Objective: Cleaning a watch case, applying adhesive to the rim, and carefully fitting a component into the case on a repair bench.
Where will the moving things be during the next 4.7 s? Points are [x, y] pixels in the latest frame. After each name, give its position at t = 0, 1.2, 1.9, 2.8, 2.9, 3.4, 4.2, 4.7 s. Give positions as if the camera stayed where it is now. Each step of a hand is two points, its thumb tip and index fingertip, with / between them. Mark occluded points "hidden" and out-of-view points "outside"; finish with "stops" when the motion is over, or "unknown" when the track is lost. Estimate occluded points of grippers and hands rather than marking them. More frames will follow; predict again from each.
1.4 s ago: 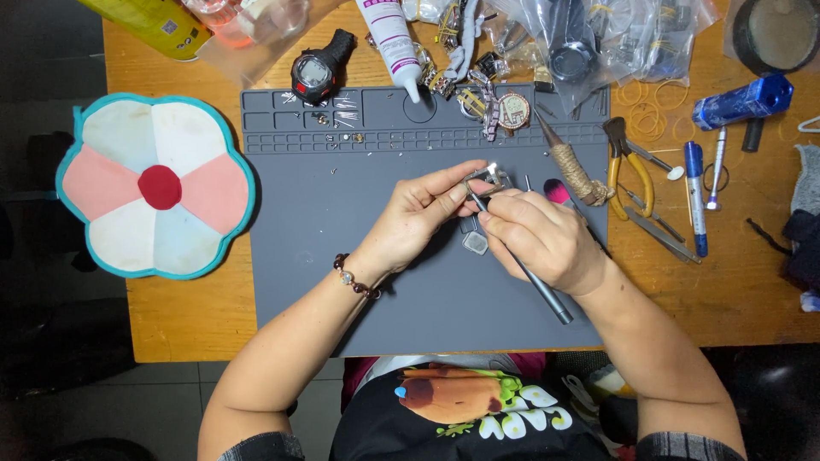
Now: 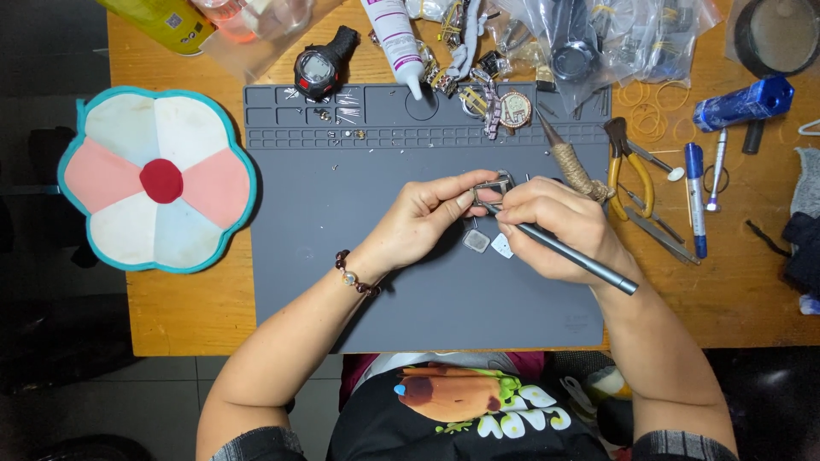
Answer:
dark gray precision knife: [564, 250] [568, 246] [650, 215] [566, 263] [567, 263] [575, 263] [558, 262] [549, 267]
left hand: [471, 196]/[497, 172] [473, 198]/[497, 174] [475, 206]/[495, 174] [491, 221]/[503, 179] [492, 223]/[503, 180] [492, 224]/[503, 181] [481, 206]/[496, 166] [480, 205]/[496, 167]
right hand: [503, 215]/[503, 222] [505, 212]/[503, 217] [583, 202]/[588, 194] [514, 211]/[514, 218] [515, 210]/[515, 216] [516, 210]/[516, 216] [512, 211]/[508, 214] [507, 221]/[508, 221]

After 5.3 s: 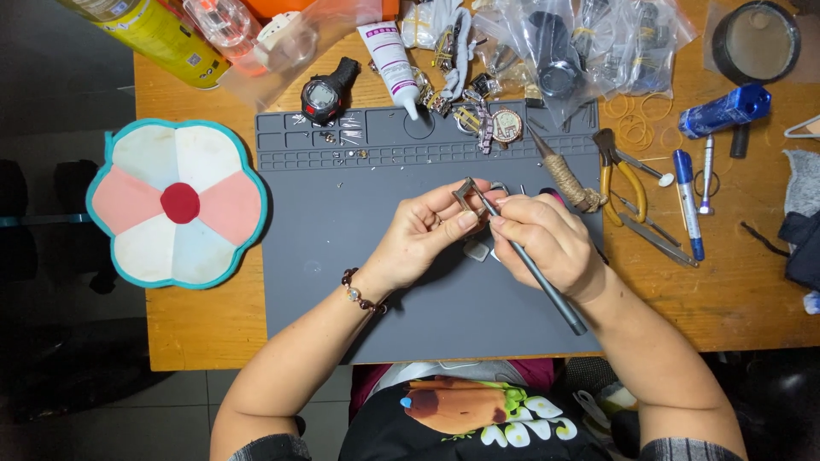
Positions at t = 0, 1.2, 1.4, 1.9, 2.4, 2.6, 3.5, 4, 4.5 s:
rectangular metal watch case: [468, 199] [477, 204] [480, 207] [475, 204] [485, 217] stops
dark gray precision knife: [533, 266] [542, 266] [552, 271] [557, 273] [582, 271] [589, 265] [563, 271] [565, 272] [571, 267]
left hand: [476, 215]/[492, 181] [481, 224]/[494, 186] [481, 225]/[495, 186] [477, 222]/[491, 183] [487, 234]/[499, 194] [485, 229]/[496, 188] [482, 225]/[503, 187] [481, 230]/[498, 190] [487, 234]/[496, 187]
right hand: [495, 225]/[496, 224] [501, 221]/[499, 225] [505, 222]/[505, 228] [508, 226]/[507, 231] [514, 226]/[516, 237] [516, 232]/[519, 239] [509, 229]/[506, 239] [511, 224]/[507, 236] [511, 218]/[512, 225]

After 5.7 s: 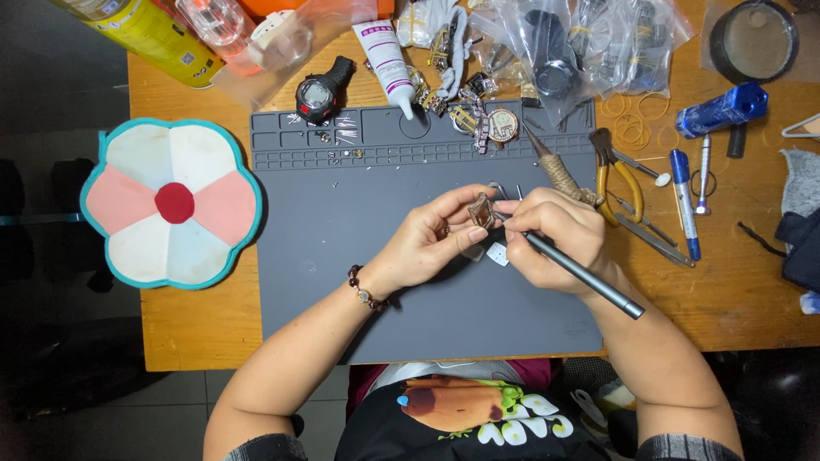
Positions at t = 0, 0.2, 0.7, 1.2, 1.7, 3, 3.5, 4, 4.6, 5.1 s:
rectangular metal watch case: [482, 211] [481, 212] [486, 231] [472, 227] [442, 198] [461, 189] stops
dark gray precision knife: [571, 266] [574, 270] [582, 284] [681, 275] [562, 281] stops
pink-bristled brush with black handle: hidden hidden hidden [576, 223] [576, 223] [530, 190] [533, 191] [533, 203] [534, 210] [510, 210]
left hand: [482, 233]/[494, 189] [481, 234]/[492, 191] [485, 244]/[494, 210] [471, 222]/[489, 187] [429, 193]/[442, 172] [448, 192]/[467, 166] stops
right hand: [511, 219]/[512, 230] [512, 222]/[511, 235] [513, 232]/[509, 247] [656, 210]/[632, 204] [569, 242]/[544, 224] [551, 172]/[547, 178] [538, 191]/[538, 175] [538, 197]/[536, 192] [531, 208]/[540, 196] [511, 212]/[513, 220]

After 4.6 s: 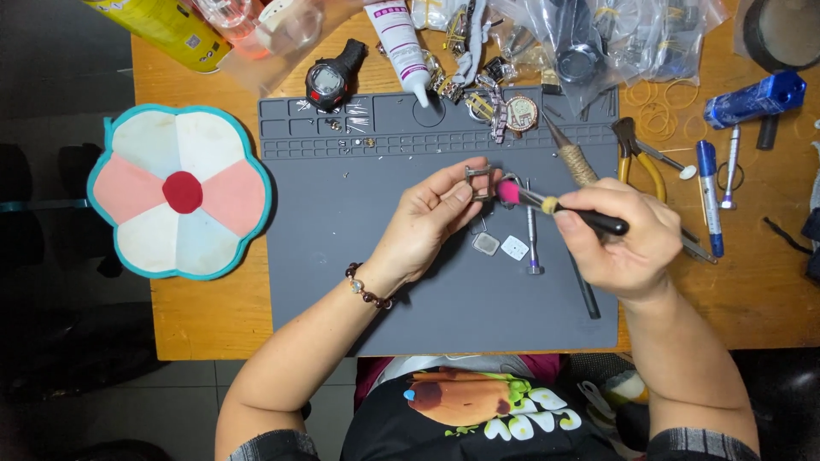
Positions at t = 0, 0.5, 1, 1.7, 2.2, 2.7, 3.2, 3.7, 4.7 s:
rectangular metal watch case: [480, 182] [480, 186] [488, 191] [484, 185] [469, 175] [432, 156] [430, 179] [463, 222] [457, 189]
pink-bristled brush with black handle: [560, 209] [534, 208] [536, 210] [545, 204] [609, 218] [583, 262] hidden hidden hidden
white and purple glue tube: [398, 46] [398, 46] [398, 46] [398, 46] [398, 46] [398, 46] [379, 49] [485, 189] [440, 176]
white glue tube cap: [422, 96] [422, 96] [422, 96] [422, 96] [422, 96] [422, 96] [476, 148] [551, 218] [512, 187]
left hand: [469, 189]/[485, 161] [471, 190]/[486, 163] [475, 196]/[494, 171] [470, 193]/[488, 169] [452, 177]/[464, 166] [416, 158]/[430, 140] [407, 183]/[446, 150] [444, 222]/[495, 215] [440, 183]/[487, 181]
right hand: [556, 207]/[566, 193] [535, 210]/[537, 219] [551, 199]/[551, 205] [553, 209]/[556, 205] [608, 230]/[611, 218] [554, 188]/[552, 168] [391, 93]/[384, 42] [515, 226]/[499, 183] [506, 205]/[520, 189]

